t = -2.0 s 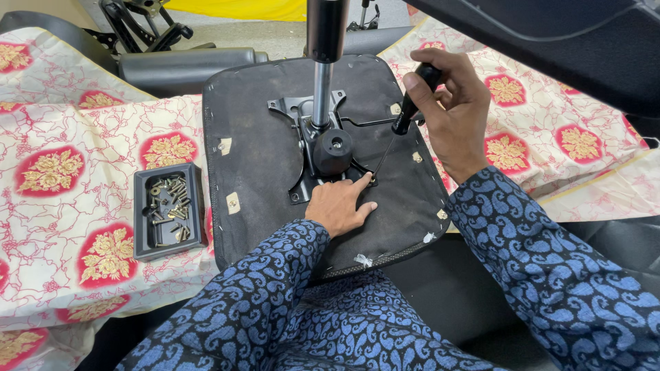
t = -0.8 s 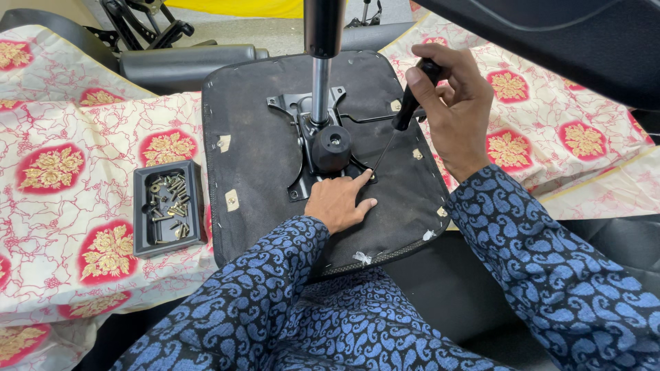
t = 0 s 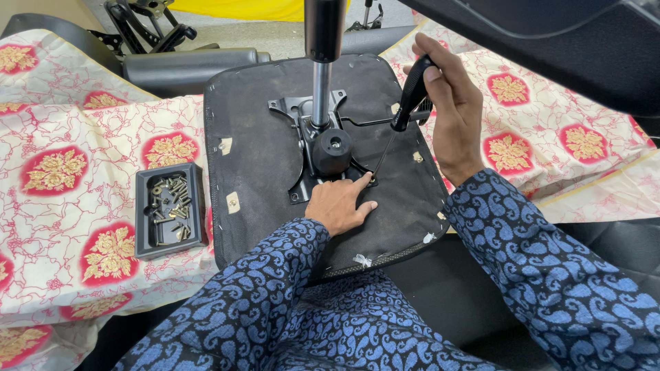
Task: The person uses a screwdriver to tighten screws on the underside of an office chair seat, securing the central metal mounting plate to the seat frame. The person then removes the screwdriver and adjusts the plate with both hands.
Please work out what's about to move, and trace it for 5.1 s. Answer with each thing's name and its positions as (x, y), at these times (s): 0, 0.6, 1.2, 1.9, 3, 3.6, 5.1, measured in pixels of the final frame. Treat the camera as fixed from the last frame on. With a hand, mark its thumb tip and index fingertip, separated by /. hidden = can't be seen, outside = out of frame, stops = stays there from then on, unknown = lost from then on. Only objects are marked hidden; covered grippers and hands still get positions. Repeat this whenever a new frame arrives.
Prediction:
right hand: (432, 73)/(422, 43) (435, 79)/(424, 50) (425, 74)/(422, 44) (422, 73)/(421, 45) (423, 78)/(422, 44) (425, 79)/(424, 49) (406, 78)/(409, 56)

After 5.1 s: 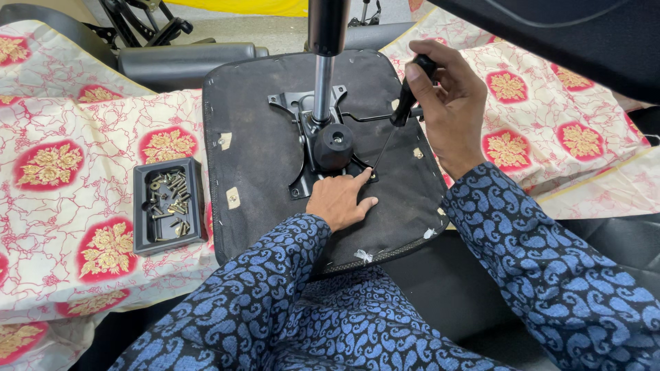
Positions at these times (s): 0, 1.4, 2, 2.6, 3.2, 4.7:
large black-handled screwdriver: (401, 113) (405, 114) (400, 114) (398, 113) (394, 111) (480, 89)
right hand: (409, 71)/(413, 49) (414, 66)/(418, 50) (406, 73)/(411, 49) (403, 71)/(409, 47) (396, 73)/(405, 45) (561, 71)/(560, 67)

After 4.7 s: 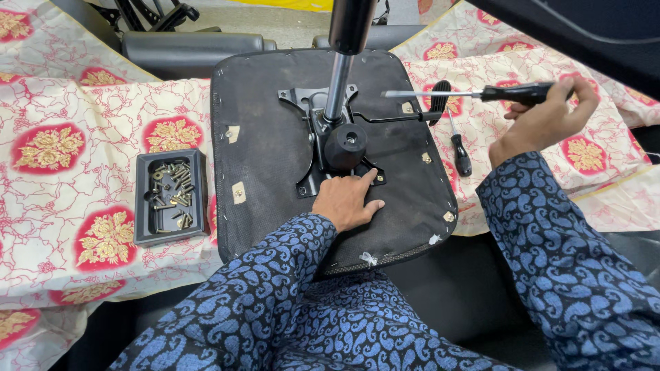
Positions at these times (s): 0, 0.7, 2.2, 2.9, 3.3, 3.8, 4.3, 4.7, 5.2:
large black-handled screwdriver: (490, 94) (465, 146) (457, 148) stops
brass screw: hidden hidden hidden (250, 177) (301, 190) hidden hidden hidden hidden
left hand: (380, 205)/(373, 170) (382, 208)/(374, 172) (180, 209)/(168, 201) (245, 173)/(240, 165) (299, 188)/(298, 180) (296, 189)/(294, 189) (289, 190)/(284, 189) (292, 191)/(291, 190) (291, 191)/(294, 190)
right hand: (572, 78)/(571, 74) (494, 156)/(488, 176) (298, 215)/(310, 218) (309, 204)/(312, 204) (312, 203)/(315, 202) (312, 203)/(315, 201) (312, 195)/(317, 197) (318, 189)/(325, 194) (323, 173)/(361, 153)

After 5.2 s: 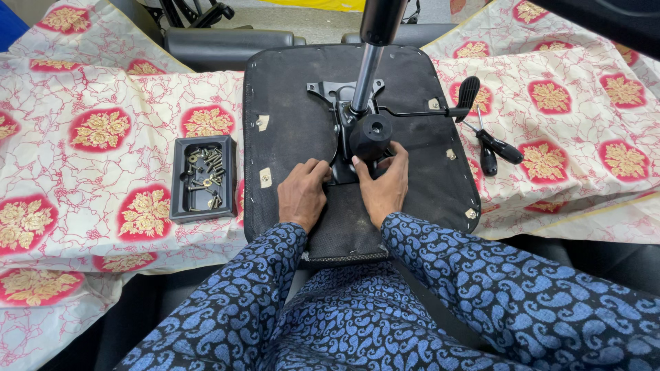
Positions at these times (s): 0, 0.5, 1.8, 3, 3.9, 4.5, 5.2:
large black-handled screwdriver: (490, 141) (490, 141) (490, 141) (495, 142) (384, 139) (360, 133) (351, 123)
small black-handled screwdriver: (487, 151) (487, 151) (485, 146) (474, 133) stops
right hand: (354, 158)/(392, 141) (369, 163)/(382, 141) (490, 154)/(491, 166) (521, 151)/(502, 162) (378, 109)/(389, 111) (351, 127)/(370, 88) (348, 116)/(371, 83)

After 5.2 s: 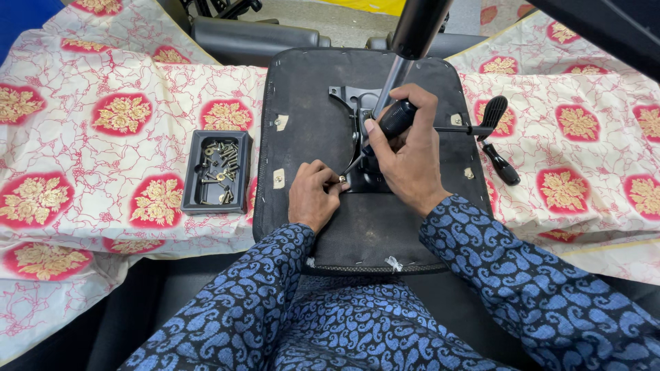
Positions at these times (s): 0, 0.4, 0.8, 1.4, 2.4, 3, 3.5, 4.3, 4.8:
large black-handled screwdriver: (375, 139) (366, 142) (357, 142) (363, 147) (381, 148) (370, 153) (362, 136) (363, 154) (358, 158)
brass screw: (342, 179) (344, 179) (345, 179) (348, 181) hidden (319, 157) (325, 164) stops
left hand: (345, 184)/(337, 185) (347, 184)/(337, 184) (348, 184)/(338, 184) (346, 183)/(341, 183) (333, 176)/(333, 172) (317, 158)/(314, 159) (325, 167)/(323, 162) stops
right hand: (369, 126)/(397, 95) (356, 132)/(377, 98) (354, 128)/(351, 93) (366, 132)/(363, 101) (392, 127)/(396, 105) (377, 137)/(379, 113) (358, 103)/(370, 84) (357, 146)/(362, 117) (349, 149)/(353, 120)

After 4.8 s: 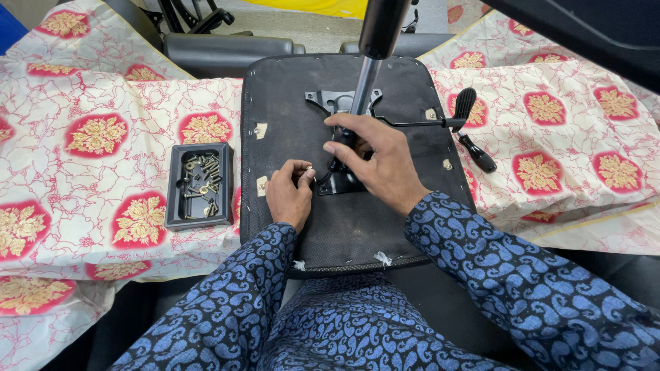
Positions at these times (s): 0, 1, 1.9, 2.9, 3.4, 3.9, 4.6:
large black-handled screwdriver: (338, 158) (365, 151) (357, 144) (337, 139) (333, 144) (337, 142) (338, 143)
brass screw: (310, 168) (319, 174) (325, 179) stops
left hand: (312, 171)/(309, 170) (320, 178)/(320, 175) (325, 183)/(323, 179) stops
right hand: (329, 150)/(330, 122) (372, 128)/(381, 105) (358, 123)/(369, 91) (335, 120)/(332, 87) (333, 123)/(330, 88) (329, 118)/(328, 89) (344, 125)/(339, 91)

